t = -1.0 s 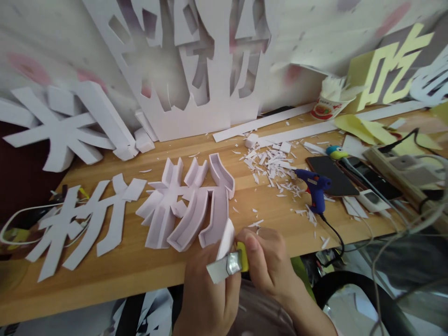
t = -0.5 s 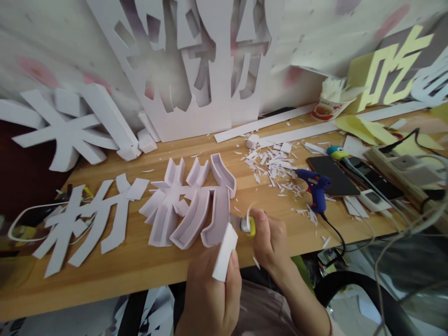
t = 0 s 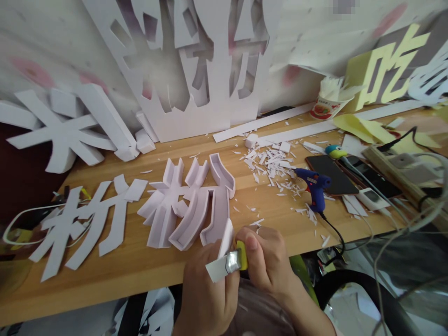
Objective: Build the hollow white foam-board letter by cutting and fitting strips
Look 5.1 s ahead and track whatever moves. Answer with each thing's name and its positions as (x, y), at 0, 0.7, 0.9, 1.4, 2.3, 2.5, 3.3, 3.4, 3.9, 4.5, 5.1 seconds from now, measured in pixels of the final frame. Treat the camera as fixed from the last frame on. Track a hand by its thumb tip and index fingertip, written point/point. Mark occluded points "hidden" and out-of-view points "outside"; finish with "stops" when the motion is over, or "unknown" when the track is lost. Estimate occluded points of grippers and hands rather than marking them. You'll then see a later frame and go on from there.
yellow utility knife: (240, 256) (247, 229) (249, 248) (251, 211) (265, 201) (266, 199) (279, 209) stops
small white foam-board strip: (225, 242) (227, 252) (225, 240) (226, 259) (215, 228) (222, 225) (178, 194) (178, 197) (182, 199) (179, 199) (177, 199)
left hand: (230, 255)/(241, 255) (226, 251)/(236, 268) (227, 250)/(237, 261) (229, 266)/(235, 260) (214, 232)/(221, 246) (220, 232)/(227, 248) (156, 214)/(150, 211) (150, 214)/(147, 206) (152, 216)/(153, 205) (150, 215)/(155, 206) (147, 219)/(154, 207)
right hand: (244, 234)/(242, 257) (253, 215)/(248, 237) (252, 223)/(247, 246) (260, 199)/(251, 220) (262, 201)/(265, 194) (262, 198)/(265, 195) (181, 189)/(188, 197) (181, 190)/(186, 197) (183, 196)/(185, 201) (179, 196)/(182, 202) (178, 196)/(180, 203)

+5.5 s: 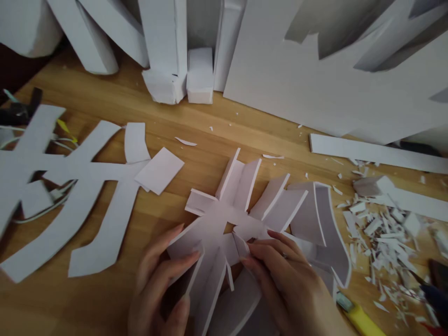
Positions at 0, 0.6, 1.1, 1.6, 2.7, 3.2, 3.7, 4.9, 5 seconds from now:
yellow utility knife: (361, 319) (361, 319) (361, 319) (361, 319) (361, 319) (361, 319) (356, 318) outside outside
small white foam-board strip: (242, 246) (242, 250) (244, 256) (244, 254) outside hidden hidden outside outside
left hand: (178, 283)/(196, 257) (178, 272)/(197, 259) (182, 274)/(196, 263) (184, 274)/(198, 265) unknown
right hand: (254, 256)/(244, 258) (247, 252)/(249, 268) (247, 252)/(248, 268) (245, 251)/(253, 273) unknown

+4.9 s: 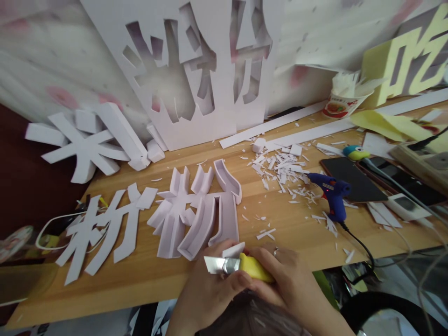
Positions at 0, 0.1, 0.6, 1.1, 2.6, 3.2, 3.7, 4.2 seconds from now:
yellow utility knife: (252, 267) (250, 265) (247, 262) (245, 264) (240, 275) (237, 269) (238, 275) (239, 279)
small white foam-board strip: (233, 250) (231, 250) (225, 244) (226, 245) (218, 252) (212, 250) (216, 255) (216, 259)
left hand: (250, 269)/(249, 257) (251, 267)/(248, 255) (238, 266)/(243, 247) (234, 270)/(240, 244) (233, 291)/(236, 238) (222, 275)/(224, 240) (231, 301)/(231, 247) (234, 311)/(231, 245)
right hand: (242, 279)/(243, 258) (243, 278)/(242, 257) (239, 276)/(240, 253) (234, 281)/(237, 251) (235, 299)/(231, 266) (227, 284)/(231, 264) (233, 295)/(231, 262) (233, 305)/(233, 267)

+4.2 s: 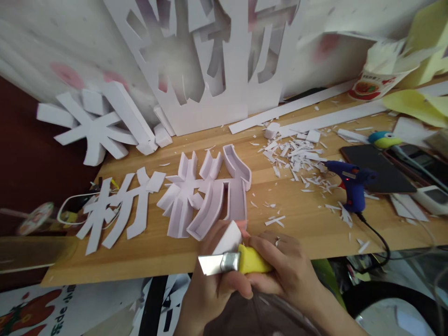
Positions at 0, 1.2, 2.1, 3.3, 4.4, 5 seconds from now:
yellow utility knife: (249, 260) (258, 243) (273, 243) (272, 240) (263, 239) (265, 236)
small white foam-board strip: (228, 240) (233, 230) (248, 225) (243, 235) (242, 220) (242, 223)
left hand: (248, 290)/(242, 228) (243, 237)/(247, 221) (272, 259)/(269, 218) (267, 242)/(265, 226) (256, 242)/(255, 212) (258, 240)/(260, 215)
right hand: (246, 284)/(244, 249) (251, 256)/(256, 239) (270, 264)/(262, 237) (266, 252)/(263, 232) (254, 247)/(256, 231) (257, 250)/(256, 226)

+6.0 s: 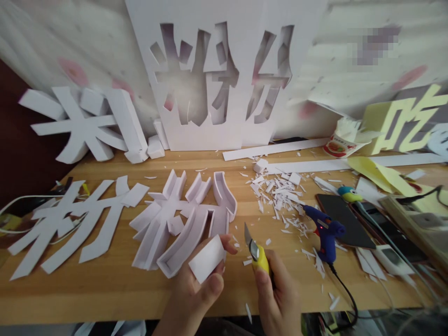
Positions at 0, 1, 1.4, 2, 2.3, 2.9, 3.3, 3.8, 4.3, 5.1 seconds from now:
yellow utility knife: (260, 260) (261, 282) (259, 297) (257, 297) (256, 295) (254, 299) (256, 292) (260, 299) (261, 302) (259, 294)
small white foam-board strip: (207, 259) (222, 271) (226, 270) (227, 271) (224, 269) (222, 273) (225, 271) (229, 275) (232, 281) (230, 288)
left hand: (218, 272)/(227, 246) (258, 309)/(237, 259) (272, 318)/(235, 258) (275, 334)/(233, 259) outside/(230, 257) outside/(225, 253) outside/(228, 255) (278, 330)/(232, 257) outside/(235, 258) (272, 322)/(235, 266)
right hand: (255, 265)/(250, 261) (268, 286)/(252, 287) (265, 276)/(264, 306) (264, 279)/(264, 306) (264, 278)/(253, 295) (261, 280)/(255, 302) (263, 276)/(253, 292) (265, 280)/(259, 303) (267, 283)/(257, 302) (268, 278)/(252, 292)

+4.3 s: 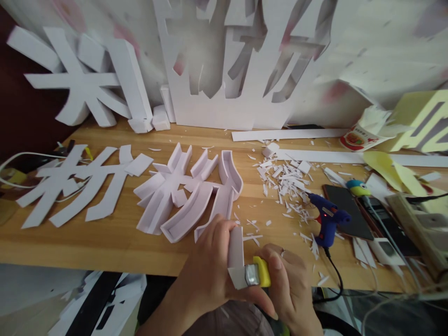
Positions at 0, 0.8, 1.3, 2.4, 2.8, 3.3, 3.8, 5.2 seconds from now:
yellow utility knife: (262, 273) (261, 265) (266, 263) (269, 266) (262, 258) (295, 249) (292, 254) (264, 254)
small white foam-board strip: (237, 251) (235, 257) (240, 261) (235, 262) (231, 266) (230, 262) (233, 254) (220, 251)
left hand: (284, 309)/(241, 232) (277, 289)/(241, 238) (282, 283)/(247, 243) (291, 300)/(246, 246) (272, 276)/(241, 247) (273, 282)/(245, 255) (240, 255)/(254, 279) (256, 263)/(248, 263)
right hand: (270, 256)/(257, 272) (271, 253)/(252, 263) (278, 254)/(259, 266) (281, 251)/(261, 267) (273, 249)/(254, 255) (308, 245)/(272, 252) (252, 240)/(252, 251) (261, 243)/(263, 252)

